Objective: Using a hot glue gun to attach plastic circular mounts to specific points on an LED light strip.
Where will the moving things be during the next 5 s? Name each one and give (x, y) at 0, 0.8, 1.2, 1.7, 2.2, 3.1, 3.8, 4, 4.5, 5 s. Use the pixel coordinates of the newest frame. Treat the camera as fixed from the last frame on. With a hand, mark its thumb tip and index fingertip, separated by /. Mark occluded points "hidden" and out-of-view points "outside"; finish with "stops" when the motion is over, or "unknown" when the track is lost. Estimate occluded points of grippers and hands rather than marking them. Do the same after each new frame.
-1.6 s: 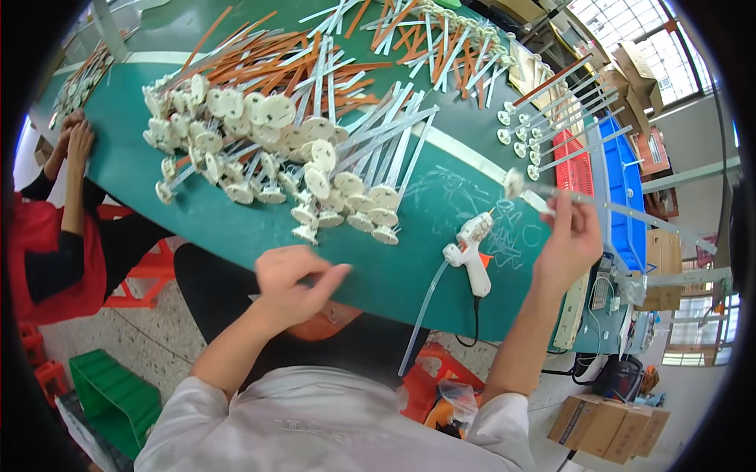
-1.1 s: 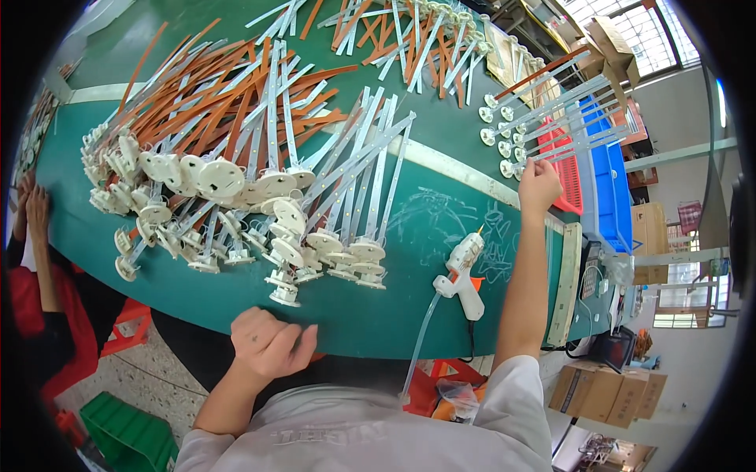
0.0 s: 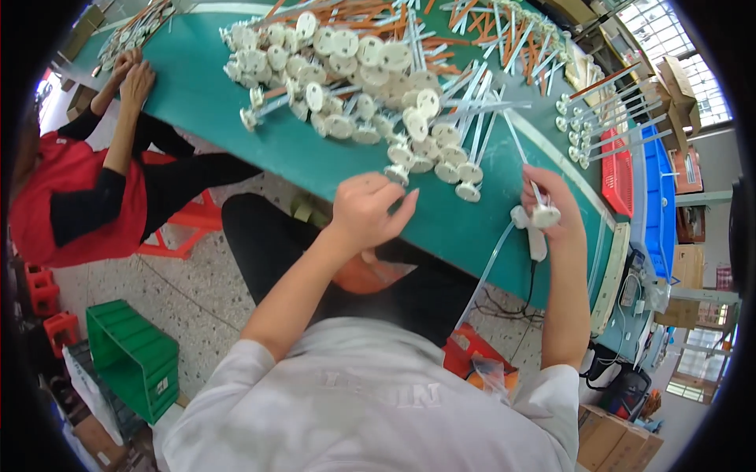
white hot glue gun: (532, 234) (532, 234) (557, 210) (516, 300) (476, 300) (476, 320) (475, 321) (476, 324) stops
LED strip with round mount: (526, 165) (515, 236) (508, 219) (496, 196) (474, 215) (474, 239) (475, 244) stops
left hand: (411, 193)/(402, 200) (432, 299)/(435, 260) (421, 275)/(426, 243) (412, 252)/(410, 206) (409, 272)/(403, 222) (418, 294)/(410, 246) (415, 300)/(406, 253) (414, 302)/(406, 255) stops
right hand: (529, 168)/(536, 181) (533, 252)/(537, 237) (561, 231)/(566, 212) (514, 318)/(487, 309) (463, 317)/(457, 298) (452, 332)/(450, 314) (455, 336)/(450, 319) (461, 340)/(463, 319) (458, 346)/(456, 325) (458, 346)/(454, 330)

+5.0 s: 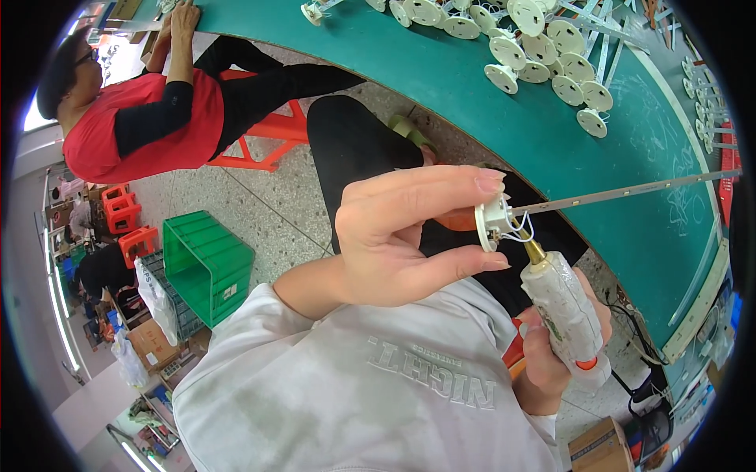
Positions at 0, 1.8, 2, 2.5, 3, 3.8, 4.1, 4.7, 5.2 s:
LED strip with round mount: (606, 195) (604, 208) (603, 205) (601, 199) (600, 182) (594, 184) (599, 169) (602, 189) (607, 205)
left hand: (496, 259)/(493, 181) (465, 196)/(517, 180) unknown
right hand: (538, 327)/(541, 303) (540, 338)/(547, 298) (543, 340)/(549, 302) (542, 327)/(550, 285) (542, 321)/(550, 275) (540, 337)/(545, 296) (541, 324)/(547, 291) (541, 339)/(542, 305) (544, 347)/(543, 315)

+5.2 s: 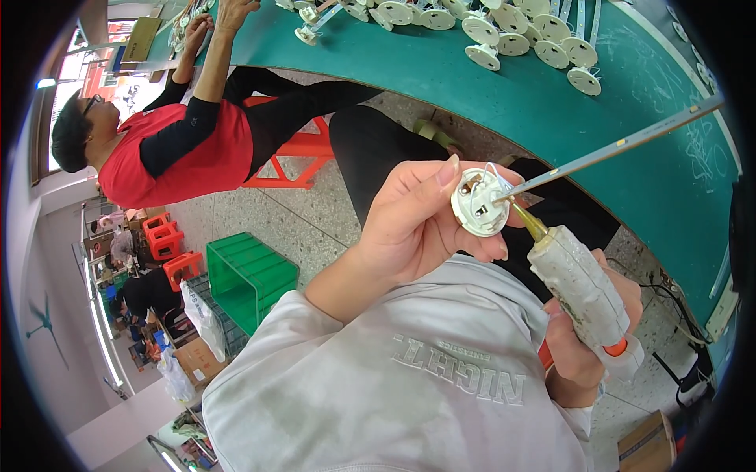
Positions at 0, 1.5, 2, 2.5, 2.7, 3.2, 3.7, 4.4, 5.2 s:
white hot glue gun: (579, 287) (576, 289) (577, 294) (573, 295) (577, 295) (679, 166) (671, 120) stops
LED strip with round mount: (602, 152) (602, 157) (614, 166) (607, 157) (615, 159) (608, 36) (648, 91) hidden hidden
left hand: (429, 151)/(509, 166) (425, 154)/(507, 182) (430, 157)/(510, 184) (421, 152)/(503, 176) (426, 156)/(506, 170) (453, 126)/(484, 109) (506, 146)/(503, 85) (480, 90)/(481, 71) (438, 128)/(431, 138)
right hand: (569, 325)/(564, 289) (561, 320)/(561, 286) (564, 326)/(577, 310) (562, 331)/(566, 292) (564, 329)/(565, 289) (664, 189)/(678, 181) (675, 156)/(696, 141) unknown

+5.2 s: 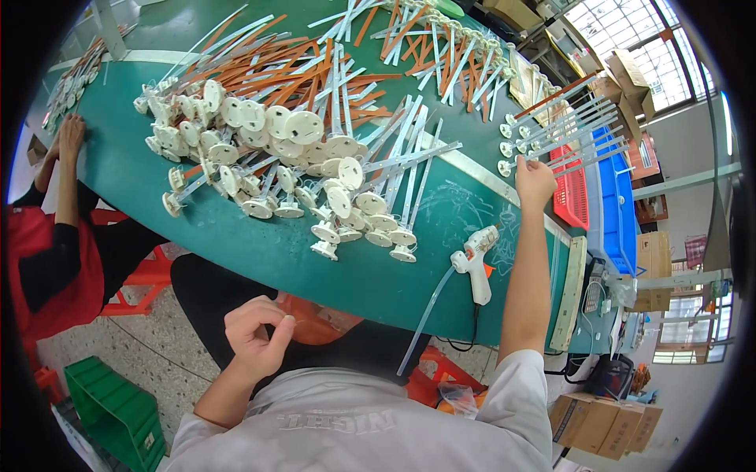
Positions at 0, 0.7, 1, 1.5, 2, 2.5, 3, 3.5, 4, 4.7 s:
white hot glue gun: (476, 257) (476, 257) (476, 257) (476, 257) (476, 257) (476, 257) (476, 257) (476, 257) (476, 257) (491, 247)
LED strip with round mount: (404, 158) (404, 158) (404, 158) (397, 155) (426, 174) (457, 326) (404, 266) (434, 321) (446, 332) (424, 265)
left hand: (292, 317)/(288, 326) (335, 403)/(328, 399) (269, 341)/(274, 336) (287, 340)/(287, 338) (320, 338)/(317, 332) (368, 356)/(357, 329) (316, 331)/(336, 314) (359, 365)/(358, 332) (374, 375)/(363, 334) (323, 343)/(313, 306)
right hand: (528, 159)/(533, 165) (320, 407)/(290, 372) (408, 170)/(405, 155) (396, 174)/(391, 162) (417, 182)/(418, 175) (470, 312)/(476, 318) (436, 322)/(443, 311) (394, 336)/(396, 328) (403, 345)/(405, 333) (499, 268)/(504, 243)

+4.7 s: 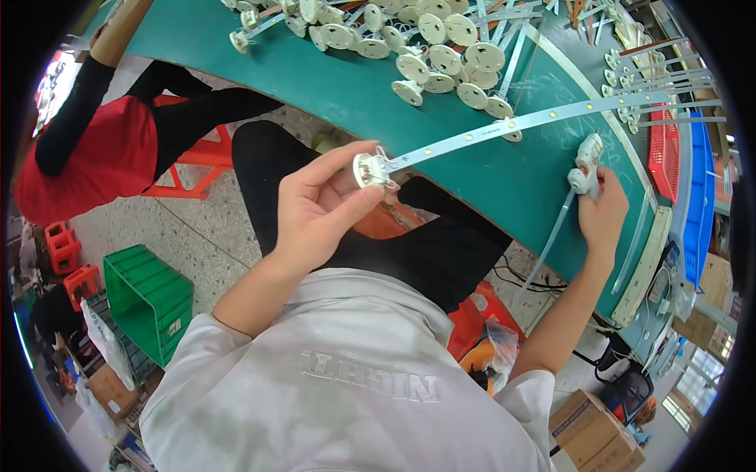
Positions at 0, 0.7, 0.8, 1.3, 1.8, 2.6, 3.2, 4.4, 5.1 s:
white hot glue gun: (587, 165) (601, 210) (590, 199) (524, 237) (473, 269) (474, 267) (473, 269) (467, 276) (465, 273)
LED strip with round mount: (526, 120) (518, 108) (521, 114) (514, 136) (451, 163) (452, 175) (453, 176) (463, 186) (456, 174)
left hand: (379, 193)/(377, 143) (370, 173)/(374, 127) (370, 173)/(372, 124) (404, 195)/(395, 141) (378, 220)/(373, 167) (386, 227)/(382, 182) (384, 227)/(382, 190) (381, 223)/(378, 188) (377, 222)/(368, 155)
right hand: (592, 192)/(601, 166) (578, 221)/(572, 218) (568, 213)/(561, 210) (489, 249)/(491, 231) (441, 284)/(444, 260) (438, 277)/(445, 262) (440, 282)/(445, 265) (442, 287)/(447, 273) (446, 288)/(454, 260)

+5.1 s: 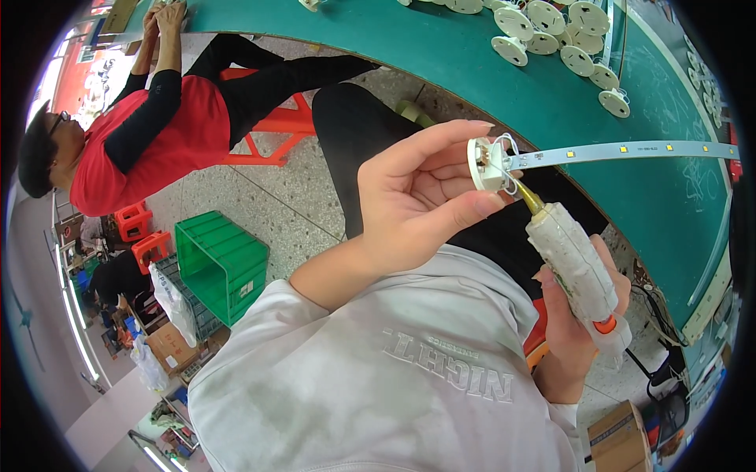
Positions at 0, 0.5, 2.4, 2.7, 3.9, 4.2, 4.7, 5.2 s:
white hot glue gun: (574, 265) (577, 267) (577, 273) (577, 272) (681, 173) (673, 158) stops
LED strip with round mount: (605, 151) (602, 143) (606, 171) (603, 145) (581, 34) (718, 215) hidden hidden
left hand: (495, 197)/(486, 116) (475, 158)/(512, 132) (459, 146)/(512, 151) (451, 137)/(516, 169) (468, 112)/(505, 97) (589, 187)/(602, 126) (533, 119)/(538, 107) (518, 106)/(512, 109)
right hand: (550, 278)/(565, 249) (546, 279)/(563, 263) (554, 291)/(571, 296) (556, 291)/(570, 295) (676, 187)/(692, 181) (669, 214)/(687, 182) unknown

